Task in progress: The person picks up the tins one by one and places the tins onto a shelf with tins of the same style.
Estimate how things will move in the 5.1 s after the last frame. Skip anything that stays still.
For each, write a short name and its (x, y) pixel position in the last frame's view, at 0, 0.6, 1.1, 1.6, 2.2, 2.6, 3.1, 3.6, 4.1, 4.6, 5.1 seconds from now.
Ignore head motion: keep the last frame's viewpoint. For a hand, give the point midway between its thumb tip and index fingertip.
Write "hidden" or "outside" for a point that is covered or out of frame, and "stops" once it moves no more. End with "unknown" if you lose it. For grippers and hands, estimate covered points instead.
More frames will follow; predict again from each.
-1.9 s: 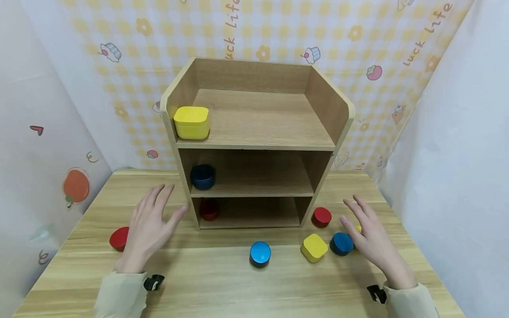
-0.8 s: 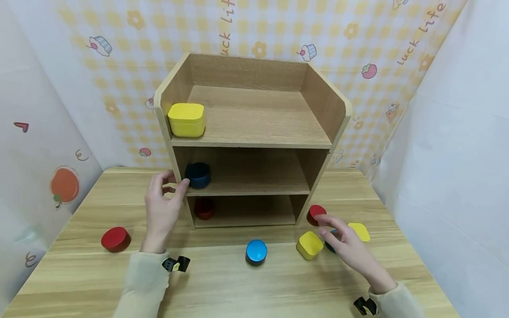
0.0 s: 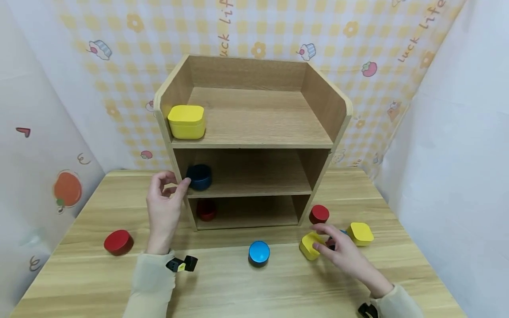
yellow square tin: (312, 246) (311, 248) (310, 248) (305, 243) (294, 227) (282, 211) (275, 177) (261, 136) (255, 120) stops
right hand: (310, 237) (308, 245) (308, 250) (302, 247) (291, 230) (280, 214) (272, 180) (256, 138) (250, 117) stops

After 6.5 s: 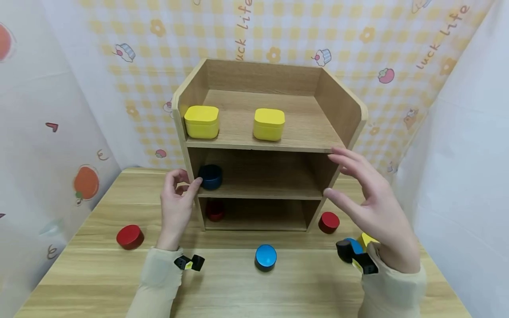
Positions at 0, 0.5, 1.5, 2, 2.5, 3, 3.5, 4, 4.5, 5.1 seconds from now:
yellow square tin: (368, 241) (368, 241) (368, 241) (368, 241) (371, 245) (371, 244) (374, 239) (381, 229) (381, 216) (375, 205)
right hand: (326, 177) (354, 196) (362, 214) (372, 234) (372, 241) (369, 245) (374, 244) (380, 231) (380, 219) (374, 207)

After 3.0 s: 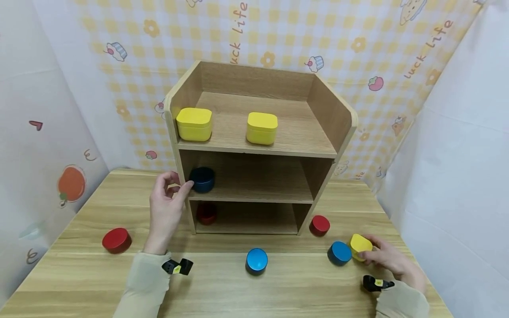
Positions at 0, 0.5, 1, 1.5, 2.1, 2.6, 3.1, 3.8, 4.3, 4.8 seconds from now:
yellow square tin: (360, 247) (363, 243) (370, 233) (370, 221) (362, 210) (354, 203) (344, 199) (332, 165) (322, 144) (318, 134)
right hand: (358, 248) (363, 247) (369, 235) (369, 223) (363, 211) (352, 205) (342, 203) (331, 170) (320, 146) (316, 132)

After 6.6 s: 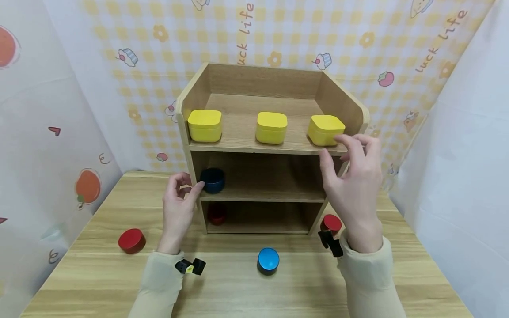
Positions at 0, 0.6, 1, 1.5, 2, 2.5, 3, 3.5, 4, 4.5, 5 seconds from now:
blue round tin: (268, 261) (268, 261) (268, 261) (268, 261) (268, 261) (268, 261) (268, 261) (265, 259) (262, 250) (268, 233) (273, 211)
right hand: (328, 144) (305, 197) (285, 216) (267, 238) (259, 252) (261, 262) (262, 265) (259, 265) (256, 254) (261, 237) (266, 213)

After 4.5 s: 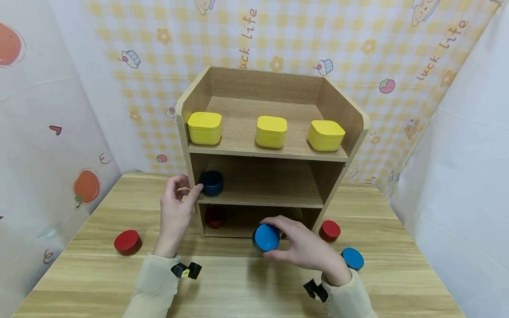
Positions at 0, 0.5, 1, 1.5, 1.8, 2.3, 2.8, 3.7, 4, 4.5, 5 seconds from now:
blue round tin: (266, 238) (272, 215) (268, 192) (261, 187) stops
right hand: (259, 241) (264, 217) (262, 194) (254, 185) (254, 183) (255, 183) (253, 183) (256, 182) (262, 185) (275, 198) (294, 214)

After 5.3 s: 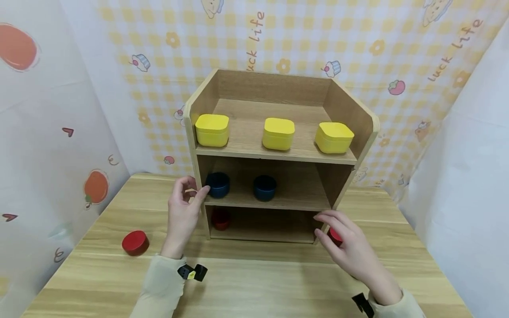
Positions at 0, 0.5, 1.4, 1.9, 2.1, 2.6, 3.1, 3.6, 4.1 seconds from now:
right hand: (314, 228) (331, 242) (360, 259) (365, 263) (366, 264) (364, 266) (364, 265) (360, 266) (359, 268)

